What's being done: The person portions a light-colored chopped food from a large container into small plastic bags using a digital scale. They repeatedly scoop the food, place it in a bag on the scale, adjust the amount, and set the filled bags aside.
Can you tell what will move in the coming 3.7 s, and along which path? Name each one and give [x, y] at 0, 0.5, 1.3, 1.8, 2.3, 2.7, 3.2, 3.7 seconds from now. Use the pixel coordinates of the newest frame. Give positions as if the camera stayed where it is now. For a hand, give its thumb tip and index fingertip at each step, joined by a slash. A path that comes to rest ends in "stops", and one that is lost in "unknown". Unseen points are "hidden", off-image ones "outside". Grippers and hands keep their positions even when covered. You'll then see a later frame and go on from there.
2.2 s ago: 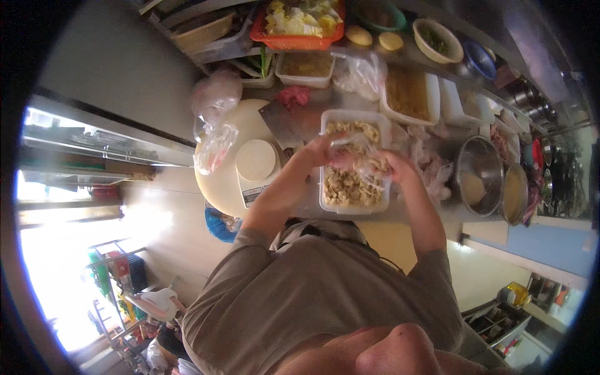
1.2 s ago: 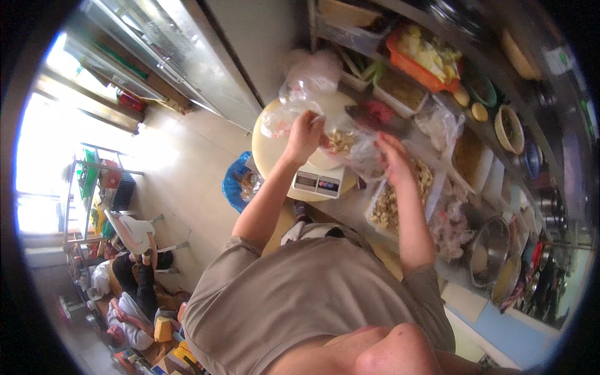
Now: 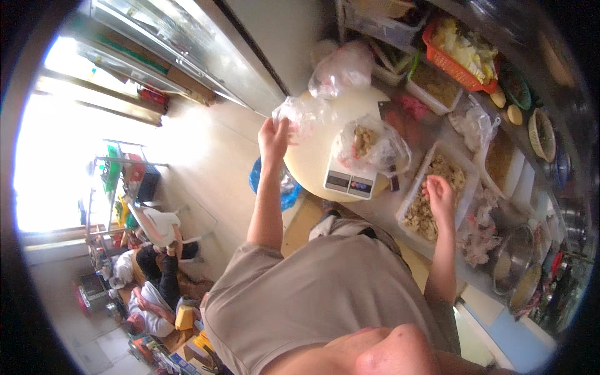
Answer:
clear plastic bag with red print: [302, 116] [434, 191] [432, 258] [428, 219] [450, 214] [405, 139] [460, 171] [435, 217]
left hand: [286, 118]/[289, 122] [401, 165]/[397, 165] [437, 225]/[430, 224] [394, 213]/[391, 213] [379, 213]/[378, 210] [378, 205]/[377, 203] [370, 208]/[369, 207] [378, 214]/[376, 211]
right hand: [428, 179]/[426, 176] [468, 187]/[445, 165] [443, 245]/[433, 235] [424, 217]/[422, 208] [439, 205]/[443, 195] [390, 145]/[388, 123] [454, 166]/[459, 148] [426, 215]/[431, 201]

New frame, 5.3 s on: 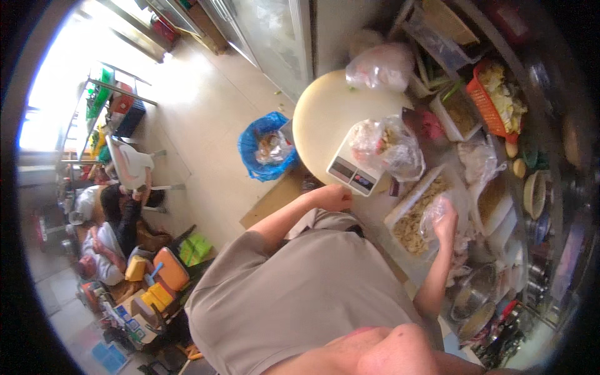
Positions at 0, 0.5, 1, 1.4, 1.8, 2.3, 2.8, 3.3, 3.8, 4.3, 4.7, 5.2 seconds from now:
clear plastic bag of chopped food: [387, 145] [387, 145] [387, 152] [387, 160] [378, 149] [394, 138] [384, 163] [379, 152] [401, 171] [471, 149] stops
clear plastic bag with red print: [439, 217] [416, 227] [409, 225] stops
left hand: [348, 204]/[345, 203] [330, 158]/[327, 158] [403, 115]/[409, 119] [425, 138]/[421, 136] [397, 108]/[394, 115] [375, 107]/[388, 110] [415, 138]/[406, 139] [368, 108]/[364, 117] [412, 162]/[414, 154] [366, 188]/[365, 186] [358, 179]/[355, 182] [362, 188]/[359, 186]
right hand: [432, 204]/[434, 197] [417, 220]/[424, 215] [447, 165]/[441, 158] [422, 123]/[421, 108] [412, 132]/[409, 137] [434, 136]/[424, 122] [403, 141]/[409, 133] [446, 165]/[443, 163] [434, 155]/[424, 159] [508, 215]/[510, 214] [463, 262]/[466, 262] [471, 242]/[478, 243]

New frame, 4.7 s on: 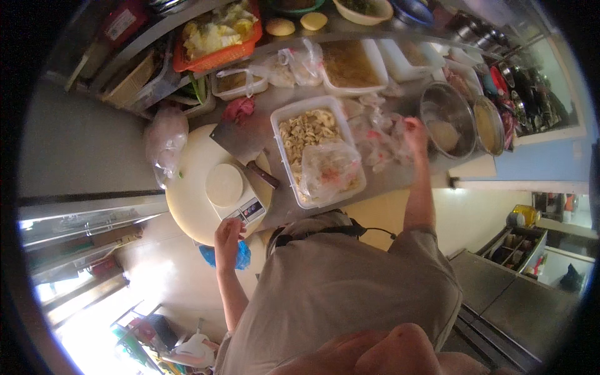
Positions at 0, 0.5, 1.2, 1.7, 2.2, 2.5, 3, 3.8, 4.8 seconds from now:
clear plastic bag with red print: [392, 114] [390, 108] [355, 109] [245, 167] [228, 188] [226, 192] [183, 276] hidden hidden
clear plastic bag with red print: hidden hidden hidden hidden hidden hidden hidden [411, 149] [412, 103]
clear plastic bag with red print: hidden hidden hidden hidden hidden hidden hidden [407, 139] [423, 118]
left hand: [236, 223]/[241, 224] [251, 219]/[251, 218] [279, 202]/[281, 194] [226, 182]/[231, 183] [200, 199]/[203, 199] [196, 206]/[200, 206] [174, 283]/[177, 280] [239, 264]/[241, 263] [233, 257]/[236, 259]
right hand: [405, 122]/[407, 119] [392, 101]/[397, 92] [373, 112]/[362, 112] [272, 169]/[267, 164] [256, 175]/[258, 165] [251, 181]/[250, 172] [269, 180]/[268, 182] [426, 141]/[426, 138] [421, 124]/[422, 121]

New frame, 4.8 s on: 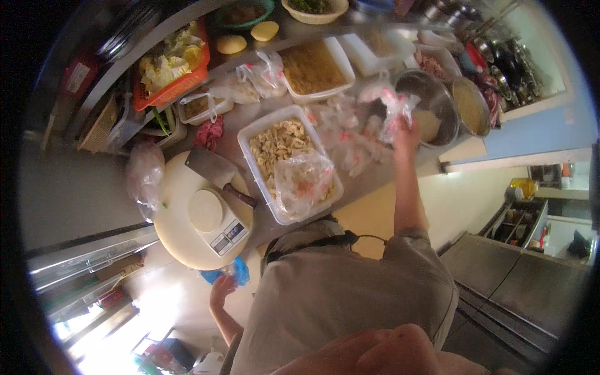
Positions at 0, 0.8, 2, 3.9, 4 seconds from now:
clear plastic bag with red print: [382, 97] [138, 177] [163, 268] hidden hidden
clear plastic bag with red print: [397, 111] [169, 146] [162, 198] [179, 208] [177, 206]
left hand: [228, 277]/[232, 278] [143, 219]/[136, 190] [168, 282]/[171, 279] [161, 222]/[170, 223] [159, 223]/[168, 225]
right hand: [396, 118]/[396, 115] [196, 164]/[197, 153] [137, 199]/[138, 202] [216, 202]/[212, 192] [213, 196]/[212, 194]

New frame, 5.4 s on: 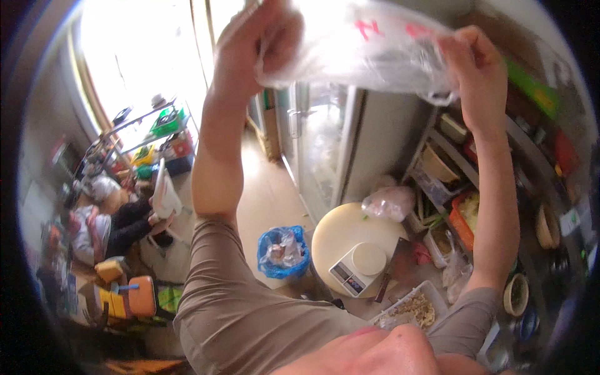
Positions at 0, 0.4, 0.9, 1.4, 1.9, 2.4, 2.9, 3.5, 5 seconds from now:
clear plastic bag with red print: [395, 338] [395, 338] [395, 338] [395, 338] [391, 332] [388, 331] [383, 333] [377, 336] [376, 253]
clear plastic bag with red print: [361, 47] [274, 45] [342, 105] [386, 218] stops
clear plastic bag with red print: [274, 52] [144, 62] [307, 114] [346, 228] stops
left hand: [254, 15]/[269, 39] [108, 26]/[104, 41] [286, 100]/[290, 115] [326, 219]/[327, 215] [386, 329]/[391, 330] [378, 338]/[401, 322] [373, 333]/[389, 326] [380, 332]/[386, 324] [365, 233]/[363, 233]
right hand: [436, 45]/[447, 57] outside/[345, 17] [377, 131]/[387, 97] [404, 359]/[403, 358] [388, 333]/[395, 330] [390, 336]/[401, 330] [382, 335]/[395, 326] [381, 334]/[388, 330] [400, 270]/[406, 268]

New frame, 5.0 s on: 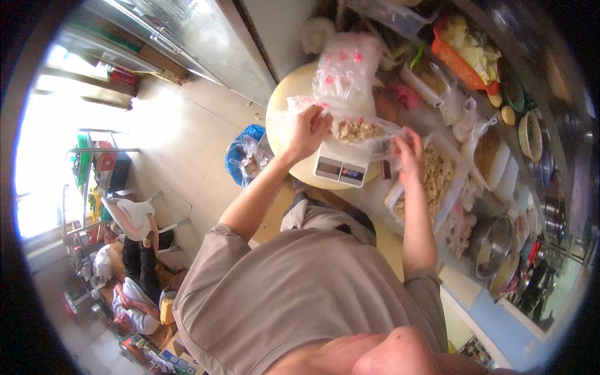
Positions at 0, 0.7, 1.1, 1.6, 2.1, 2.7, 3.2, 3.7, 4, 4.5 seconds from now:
clear plastic bag with red print: [358, 132] [366, 127] [366, 127] [366, 127] [366, 127] [366, 127] [366, 127] [379, 133] [372, 135] [364, 128]
clear plastic bag with red print: [298, 111] [255, 91] [435, 178] [431, 220] [438, 248] [446, 226] [425, 202] [448, 206] [449, 180] [402, 130]
left hand: [331, 117]/[328, 117] [243, 106]/[239, 110] [398, 208]/[405, 198] [427, 205]/[422, 205] [440, 216]/[442, 210] [391, 224]/[388, 225] [316, 93]/[312, 93] [357, 124]/[356, 128] [341, 127]/[337, 128] [345, 117]/[339, 119]
right hand: [397, 137]/[401, 129] [429, 177]/[425, 174] [438, 198]/[421, 173] [480, 221]/[470, 207] [454, 237]/[440, 227] [446, 201]/[445, 198] [423, 189]/[412, 190] [437, 191]/[439, 185] [438, 161]/[438, 152] [375, 116]/[373, 111]

